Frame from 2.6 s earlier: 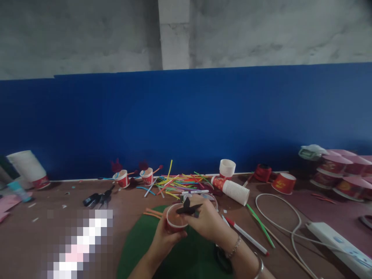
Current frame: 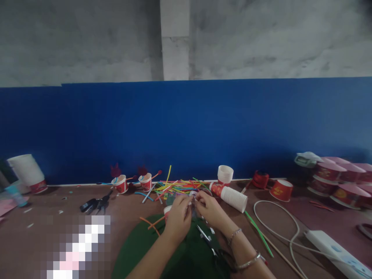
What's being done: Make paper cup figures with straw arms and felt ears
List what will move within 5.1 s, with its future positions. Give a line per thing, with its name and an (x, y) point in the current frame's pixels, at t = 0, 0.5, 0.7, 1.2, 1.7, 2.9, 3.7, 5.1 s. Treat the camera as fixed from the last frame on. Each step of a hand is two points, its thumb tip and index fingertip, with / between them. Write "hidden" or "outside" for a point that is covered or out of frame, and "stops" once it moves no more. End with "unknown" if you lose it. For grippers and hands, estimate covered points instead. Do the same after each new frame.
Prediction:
small dark green felt piece: hidden hidden hidden hidden hidden (175, 212) (181, 206) (182, 207)
left hand: (189, 207)/(196, 197) (189, 200)/(191, 203) (189, 199)/(191, 203) (172, 188)/(172, 190) (158, 211)/(157, 211) (176, 209)/(174, 213) (181, 206)/(177, 200) (180, 210)/(180, 212)
right hand: (196, 202)/(196, 204) (194, 201)/(194, 205) (194, 200)/(194, 205) (203, 201)/(203, 205) (159, 277)/(155, 271) (180, 216)/(174, 216) (183, 204)/(185, 214) (183, 206)/(179, 211)

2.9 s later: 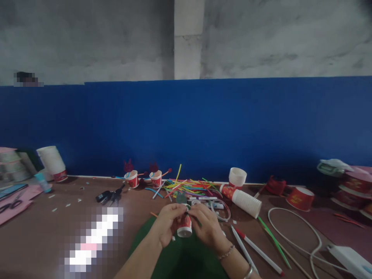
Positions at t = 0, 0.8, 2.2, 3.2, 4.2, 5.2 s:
small dark green felt piece: (187, 210) (193, 205) (193, 206) (195, 209) (197, 210) (195, 207)
left hand: (189, 208)/(186, 211) (194, 205)/(189, 199) (191, 209)/(192, 211) (193, 213)/(194, 215) (194, 216)/(195, 217) (196, 209)/(192, 211)
right hand: (192, 214)/(186, 214) (195, 203)/(196, 214) (195, 206)/(191, 210) (197, 210)/(193, 214) (199, 211)/(196, 216) (196, 207)/(198, 212)

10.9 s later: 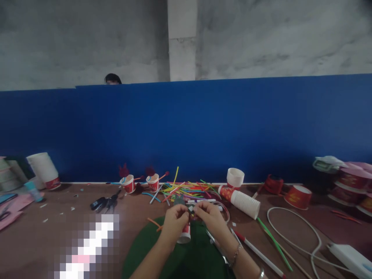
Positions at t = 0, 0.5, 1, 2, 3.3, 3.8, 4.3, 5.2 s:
small dark green felt piece: (192, 210) (191, 210) (191, 211) (191, 214) (190, 218) (186, 216) (179, 228) (180, 219)
left hand: (193, 212)/(190, 216) (190, 210)/(189, 216) (191, 214)/(192, 220) (190, 215)/(191, 221) (188, 224)/(188, 228) (164, 239)/(158, 244) (167, 222)/(166, 228) (172, 207)/(176, 208)
right hand: (192, 207)/(195, 213) (196, 208)/(192, 207) (194, 209)/(191, 217) (196, 214)/(191, 219) (194, 221)/(190, 223) (188, 217)/(187, 218) (183, 228)/(181, 229) (181, 221)/(182, 222)

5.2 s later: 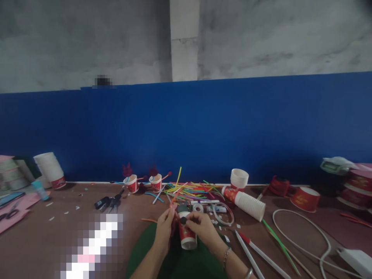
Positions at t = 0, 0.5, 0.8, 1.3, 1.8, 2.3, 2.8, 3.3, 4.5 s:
red paper cup with straw arms: (187, 231) (186, 231) (185, 231) (184, 232) (185, 230) (187, 233) (187, 235) (191, 234) (188, 241)
small dark green felt piece: (183, 220) (181, 210) (180, 211) (179, 208) (181, 208) (177, 209) (176, 209) hidden hidden
left hand: (175, 207)/(179, 209) (180, 211)/(180, 207) (179, 212)/(180, 213) (179, 212)/(178, 209) (179, 211)/(180, 212) (181, 213)/(181, 213) (179, 211)/(179, 217) (180, 211)/(181, 222) (179, 211)/(181, 219)
right hand: (184, 221)/(186, 223) (186, 210)/(181, 211) (184, 210)/(176, 211) (184, 206)/(183, 209) (185, 206)/(181, 204) (181, 207)/(177, 205) (181, 207)/(174, 207) (192, 227)/(200, 238) (192, 253)/(188, 239)

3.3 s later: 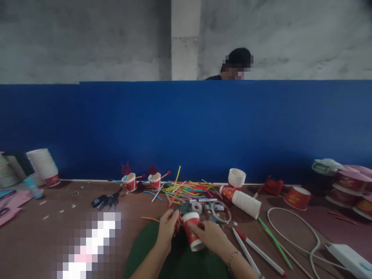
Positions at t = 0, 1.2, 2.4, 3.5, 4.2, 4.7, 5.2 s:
red paper cup with straw arms: (194, 231) (189, 236) (189, 236) (186, 220) (171, 205) (136, 188) (137, 188)
dark green felt head with ears: (186, 208) (183, 207) (189, 209) (194, 203) (170, 181) (139, 173) (140, 172)
right hand: (191, 224)/(199, 235) (192, 250)/(187, 237) (194, 213)/(195, 218) (195, 209)/(193, 202) (200, 201)/(203, 183) (201, 201)/(198, 195) (228, 198)/(224, 194)

